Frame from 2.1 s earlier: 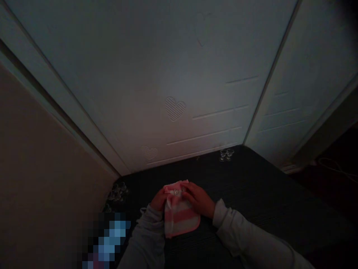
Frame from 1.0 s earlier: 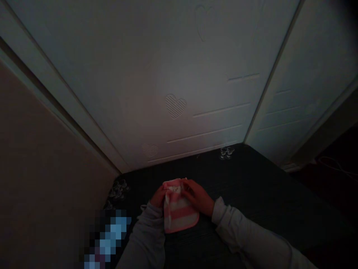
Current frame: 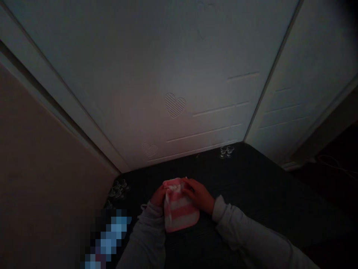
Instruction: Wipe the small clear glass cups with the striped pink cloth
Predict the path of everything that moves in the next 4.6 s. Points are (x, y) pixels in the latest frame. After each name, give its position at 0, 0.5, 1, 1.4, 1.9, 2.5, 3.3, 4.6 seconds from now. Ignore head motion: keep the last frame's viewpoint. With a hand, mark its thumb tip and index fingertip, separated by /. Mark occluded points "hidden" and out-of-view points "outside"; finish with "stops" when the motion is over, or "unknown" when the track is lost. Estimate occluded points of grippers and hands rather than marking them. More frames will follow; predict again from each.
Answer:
right hand: (184, 190)/(179, 181) (183, 190)/(181, 186) (183, 192)/(180, 181) (184, 190)/(182, 188) (184, 190)/(180, 184) stops

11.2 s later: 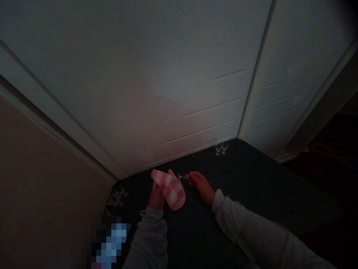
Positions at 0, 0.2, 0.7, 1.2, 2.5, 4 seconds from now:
striped pink cloth: (171, 189) (181, 198) (179, 206) (184, 207) (200, 182) (189, 201)
small clear glass cup: (184, 176) (184, 178) (180, 184) (180, 182) (160, 179) (171, 183)
left hand: (164, 182)/(162, 173) (179, 189)/(177, 179) (177, 189)/(179, 181) (180, 191)/(179, 180) (164, 182)/(167, 184) (175, 188)/(177, 190)
right hand: (191, 172)/(189, 178) (188, 175)/(187, 182) (183, 190)/(180, 189) (185, 181)/(186, 176) (206, 159)/(199, 164) (187, 182)/(185, 181)

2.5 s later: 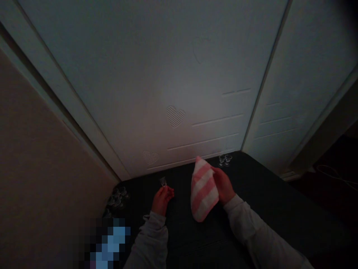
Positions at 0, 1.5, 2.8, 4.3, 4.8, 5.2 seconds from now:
striped pink cloth: (204, 190) (191, 207) (189, 197) (190, 189) (191, 190) (190, 192)
small clear glass cup: (164, 183) (174, 187) (178, 192) (182, 197) stops
left hand: (168, 186)/(170, 189) (178, 193)/(180, 195) (179, 195)/(181, 193) (185, 201)/(185, 193) (185, 202)/(184, 193) (183, 199)/(181, 190)
right hand: (211, 168)/(203, 171) (190, 188)/(188, 187) (187, 192)/(185, 185) (190, 193)/(185, 189) (190, 191)/(187, 189) (188, 189)/(186, 187)

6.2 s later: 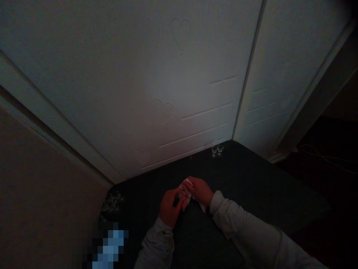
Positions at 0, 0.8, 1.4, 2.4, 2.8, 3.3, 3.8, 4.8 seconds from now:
striped pink cloth: (187, 191) (184, 192) (183, 200) (183, 199) (186, 190) (188, 192) stops
small clear glass cup: (181, 193) (173, 190) (174, 193) (175, 192) (179, 191) stops
left hand: (182, 199)/(181, 190) (168, 188)/(172, 189) (169, 189)/(172, 189) (169, 189)/(173, 190) (177, 193)/(176, 190) (179, 195)/(178, 192) (175, 192)/(175, 190) (178, 193)/(175, 191)
right hand: (184, 182)/(187, 187) (180, 191)/(178, 189) (179, 203)/(178, 198) (179, 196)/(180, 198) (185, 189)/(184, 188) (185, 186)/(182, 187) (183, 191)/(180, 187) (182, 184)/(187, 188)

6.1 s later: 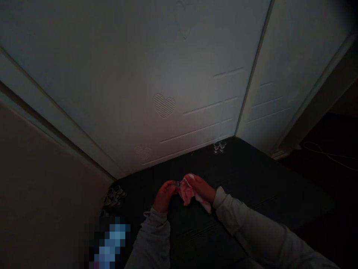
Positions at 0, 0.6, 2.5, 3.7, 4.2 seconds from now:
small clear glass cup: (178, 184) (179, 184) (180, 188) (176, 187) (167, 188)
left hand: (175, 186)/(175, 183) (175, 187)/(176, 183) (174, 189)/(177, 188) (170, 184)/(173, 186) (160, 179)/(164, 182)
right hand: (187, 176)/(184, 184) (187, 178)/(183, 176) (186, 183)/(188, 188) (185, 180)/(184, 187) (187, 173)/(183, 180)

